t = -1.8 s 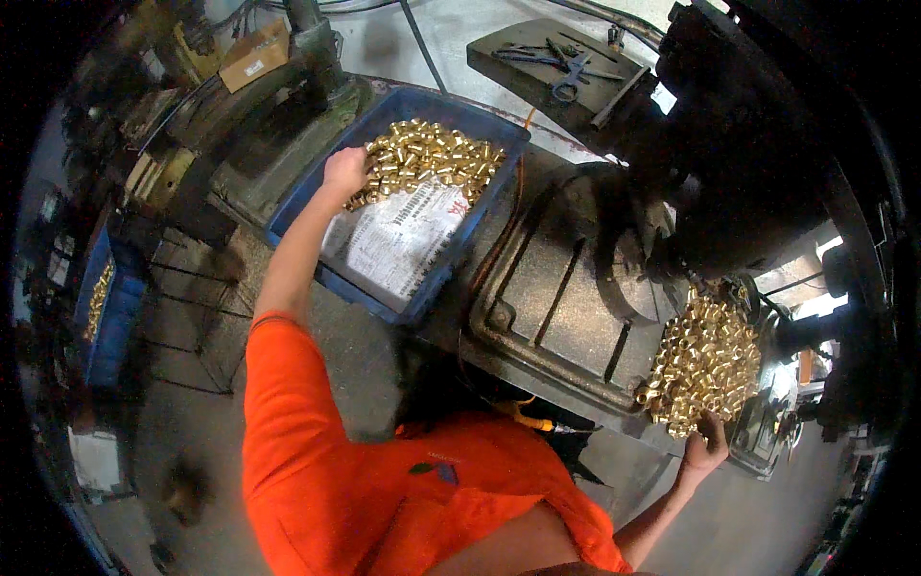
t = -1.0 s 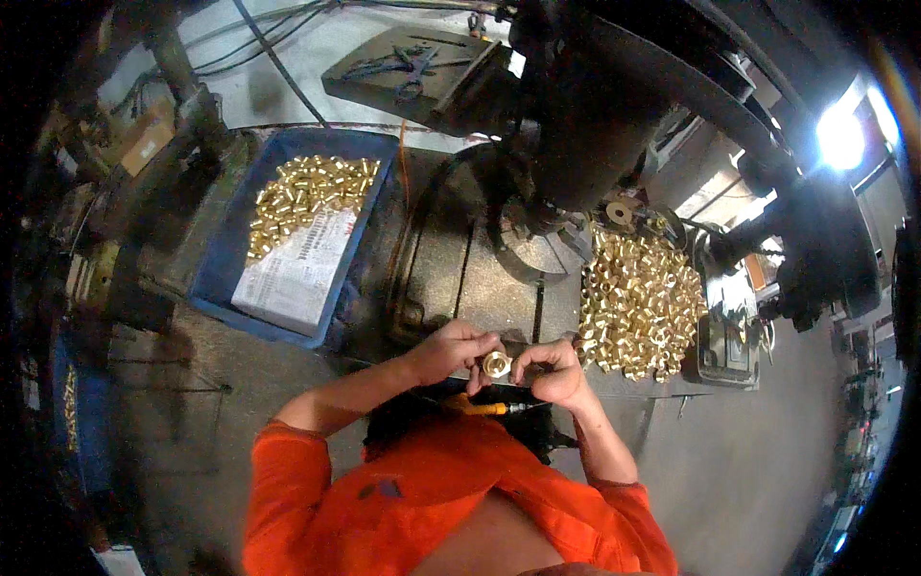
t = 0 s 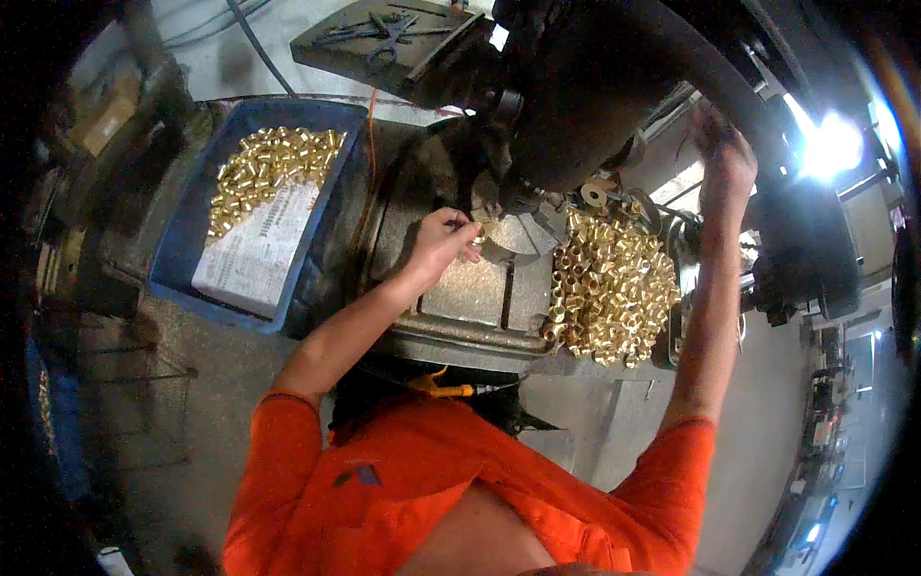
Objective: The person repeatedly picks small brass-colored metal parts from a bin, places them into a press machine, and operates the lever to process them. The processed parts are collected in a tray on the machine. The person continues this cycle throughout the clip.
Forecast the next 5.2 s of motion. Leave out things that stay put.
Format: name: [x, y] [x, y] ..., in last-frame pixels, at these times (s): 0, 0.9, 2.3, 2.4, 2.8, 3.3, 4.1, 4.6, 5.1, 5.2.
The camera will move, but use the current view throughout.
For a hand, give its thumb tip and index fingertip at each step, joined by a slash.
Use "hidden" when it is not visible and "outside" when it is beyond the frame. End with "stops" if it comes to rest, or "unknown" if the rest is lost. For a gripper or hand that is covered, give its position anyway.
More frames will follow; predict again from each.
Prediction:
small brass fitting: [478, 233] [477, 233] [478, 237] [490, 262] [547, 283] hidden hidden hidden hidden hidden
small brass fitting: hidden hidden hidden hidden hidden hidden hidden [347, 264] [476, 316] [480, 318]
dark metal press lever: [676, 111] [645, 226] [662, 108] stops
left hand: [477, 224]/[471, 226] [475, 223]/[467, 223] [470, 247]/[474, 233] [480, 268]/[490, 253] [519, 302]/[537, 287] [239, 212]/[237, 197] [219, 246]/[221, 245] [335, 267]/[340, 248] [456, 317]/[465, 309] [462, 311]/[472, 309]
right hand: [709, 140]/[709, 122] [697, 358]/[684, 355] [658, 340]/[685, 289] [566, 332]/[580, 284] [558, 315]/[555, 289] [644, 246]/[645, 244] [652, 345]/[654, 325] [518, 363]/[490, 337] [518, 348]/[500, 328] [521, 343]/[504, 326]

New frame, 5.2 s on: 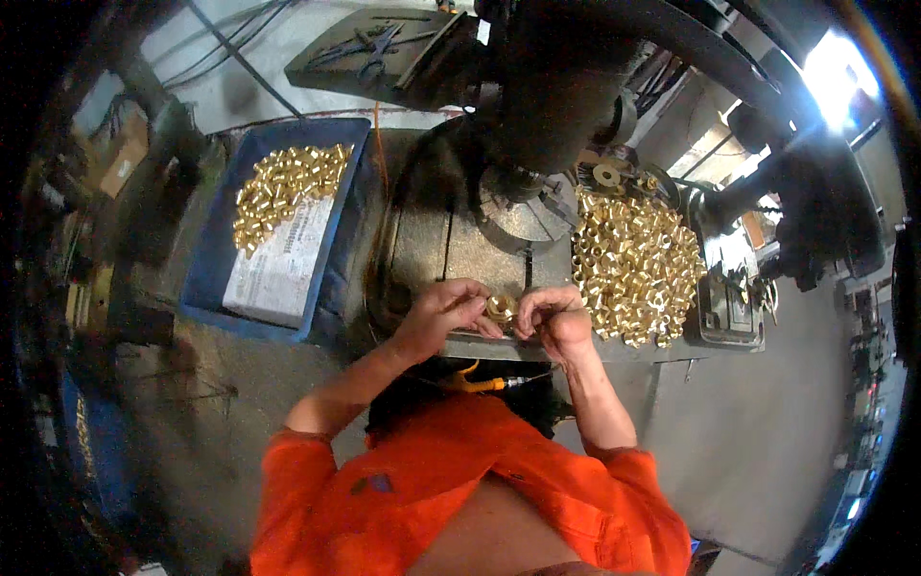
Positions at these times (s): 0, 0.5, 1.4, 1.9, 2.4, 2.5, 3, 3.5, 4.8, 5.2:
small brass fitting: [499, 308] [495, 251] [491, 225] [492, 227] [494, 210] [497, 211] [489, 223] hidden hidden hidden
dark metal press lever: [651, 71] [651, 71] [683, 118] [654, 196] [706, 114] [704, 143] [668, 199] [648, 34] stops
left hand: [481, 303]/[491, 300] [488, 239]/[492, 243] [487, 217]/[483, 221] [489, 218]/[486, 221] [489, 234]/[492, 217] [490, 235]/[496, 220] [485, 233]/[489, 221] [543, 298]/[556, 282] [258, 223]/[253, 220] [251, 213]/[243, 208]
right hand: [542, 330]/[523, 315] [579, 320]/[560, 309] [813, 157]/[799, 146] [719, 331]/[707, 334] [813, 128]/[811, 119] [817, 200]/[807, 203] [720, 342]/[723, 306] [536, 325]/[534, 301] [684, 301]/[683, 280] [669, 319]/[663, 293]

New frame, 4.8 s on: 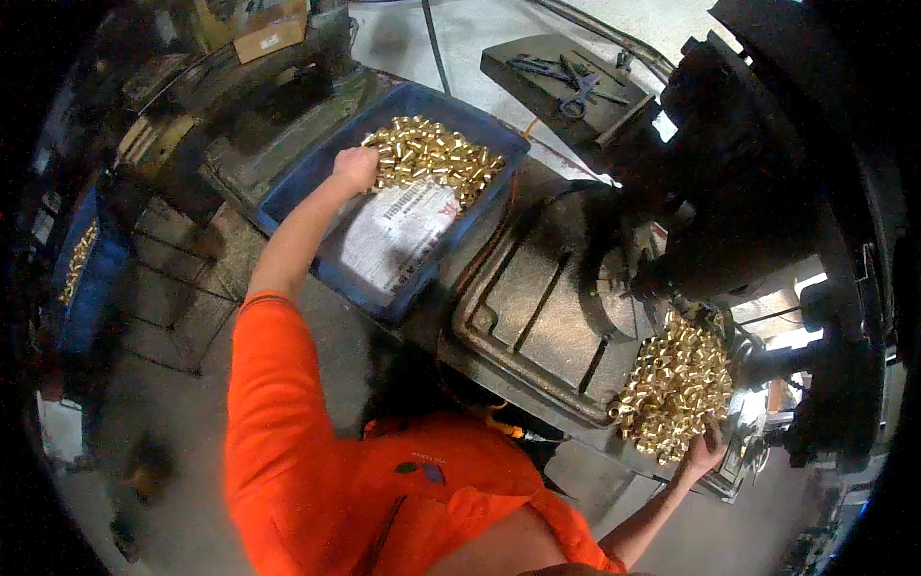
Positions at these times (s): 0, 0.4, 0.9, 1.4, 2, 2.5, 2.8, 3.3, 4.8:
small brass fitting: hidden hidden [561, 343] [572, 381] [591, 303] [594, 301] [594, 297] [594, 298] [597, 309]
dark metal press lever: [792, 210] [792, 210] [792, 210] [792, 210] [792, 210] [785, 252] [793, 260] [745, 352] [773, 248]
left hand: [370, 174]/[366, 168] [375, 163]/[368, 153] [557, 341]/[559, 331] [565, 370]/[569, 371] [592, 292]/[587, 294] [591, 291]/[584, 291] [593, 291]/[586, 291] [594, 291]/[586, 289] [591, 314]/[604, 305]
right hand: [700, 433]/[708, 416] [687, 444]/[694, 421] [561, 389]/[543, 365] [599, 414]/[592, 404] [649, 416]/[647, 411] [812, 258]/[814, 245] [851, 269]/[859, 257] [734, 472]/[729, 469] [712, 450]/[739, 412]

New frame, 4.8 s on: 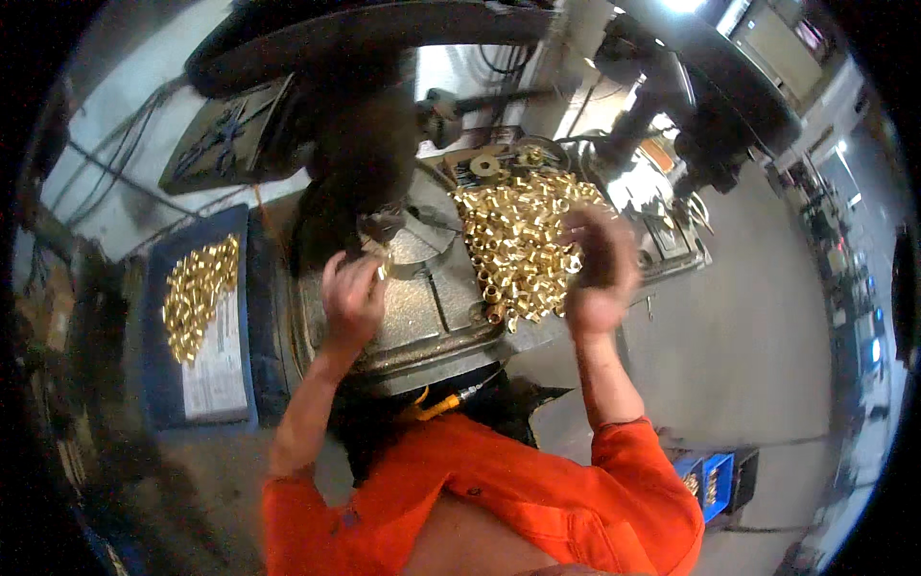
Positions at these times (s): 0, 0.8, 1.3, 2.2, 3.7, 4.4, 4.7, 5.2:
small brass fitting: hidden hidden hidden [170, 326] [385, 265] [387, 264] [387, 262] [378, 261]
dark metal press lever: [511, 98] [511, 98] [511, 98] [511, 98] [511, 98] [523, 92] [498, 179] [539, 93]
left hand: [384, 278]/[383, 262] [256, 304]/[251, 279] [183, 359]/[174, 350] [177, 334]/[179, 339] [377, 258]/[380, 264] [380, 258]/[379, 263] [379, 258]/[379, 263] [388, 265]/[375, 260]
right hand: [576, 289]/[576, 227] [584, 208]/[592, 204] [595, 236]/[589, 216] [577, 290]/[560, 264] [524, 295]/[506, 288] [667, 75]/[660, 50] [642, 277]/[630, 268] [683, 56]/[665, 54]

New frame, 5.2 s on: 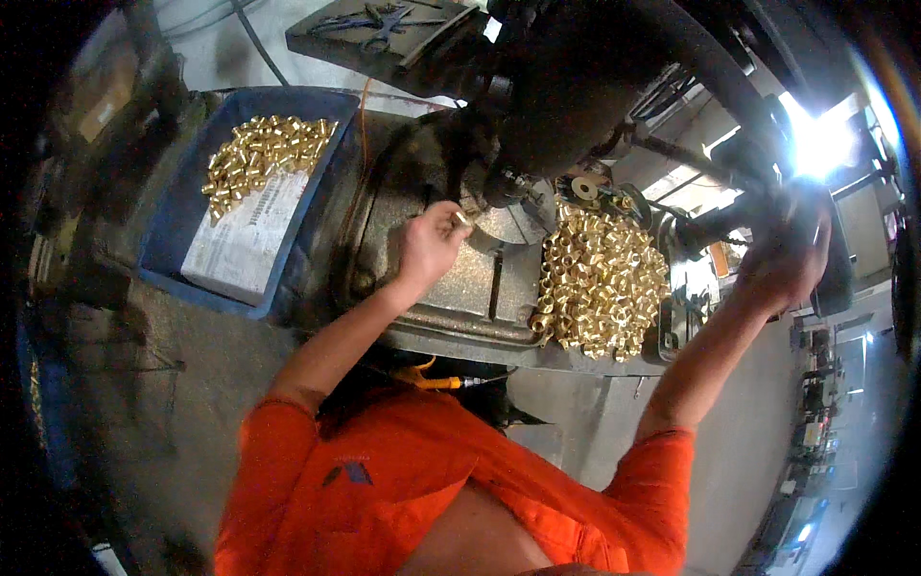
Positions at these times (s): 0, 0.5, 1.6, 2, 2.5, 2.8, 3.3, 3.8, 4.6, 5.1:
small brass fitting: [460, 219] [469, 209] [623, 270] hidden hidden hidden hidden hidden hidden hidden
dark metal press lever: [694, 161] [657, 208] [662, 91] stops
orange air blow gun: [432, 380] [432, 380] [432, 380] [432, 380] [422, 379] [420, 384] [516, 351] [519, 292] [485, 297] [488, 307]
left hand: [469, 228]/[458, 217] [459, 234]/[472, 224] [514, 304]/[531, 287] [629, 430]/[669, 406] [573, 563]/[592, 545] [320, 160]/[329, 141] [258, 218]/[261, 212] [261, 242]/[264, 234] [264, 245]/[266, 236] [265, 251]/[267, 243]
right hand: [812, 204]/[799, 193] [716, 345]/[706, 337] [622, 284]/[618, 267] [631, 274]/[641, 257] [456, 386]/[455, 361] [439, 396]/[432, 373] [520, 384]/[494, 357] [511, 313]/[483, 306] [485, 312]/[459, 318] [484, 328]/[463, 326]

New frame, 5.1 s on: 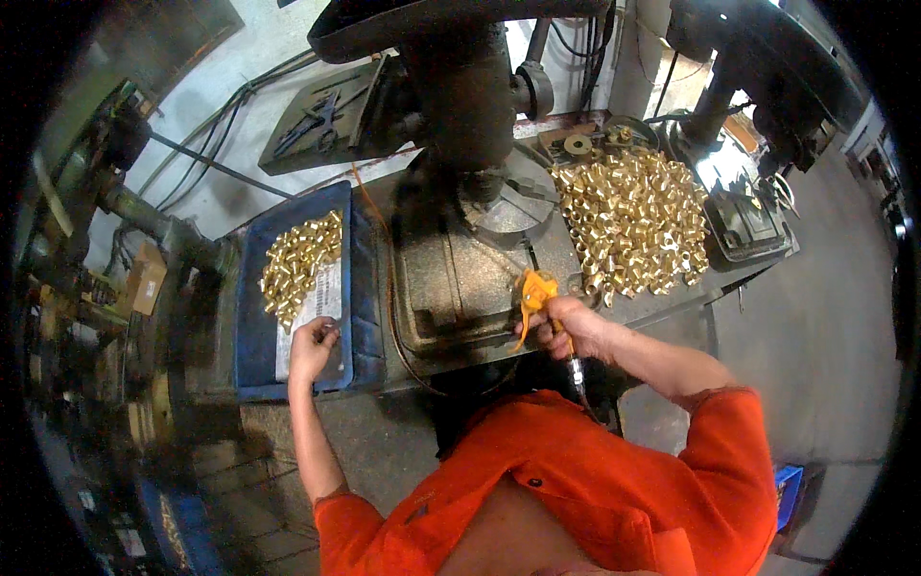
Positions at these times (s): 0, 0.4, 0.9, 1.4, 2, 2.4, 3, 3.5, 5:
small brass fitting: hidden hidden hidden hidden hidden hidden [353, 278] [489, 332] [485, 232]
orange air blow gun: [537, 294] [527, 322] [479, 386] [511, 387] [531, 382] [552, 375] [525, 384] stops
left hand: [336, 334]/[336, 326] [329, 334]/[328, 322] [389, 389]/[393, 373] [410, 398]/[410, 382] [313, 292]/[306, 289] [334, 253]/[322, 253] [351, 277]/[352, 262] [484, 327]/[487, 323] [478, 225]/[477, 227]
right hand: [542, 313]/[523, 320] [533, 348]/[523, 350] [510, 397]/[509, 385] [534, 391]/[519, 380] [554, 377]/[543, 366] [562, 375]/[553, 363] [540, 371]/[509, 354] [530, 352]/[500, 339] [594, 306]/[588, 302]

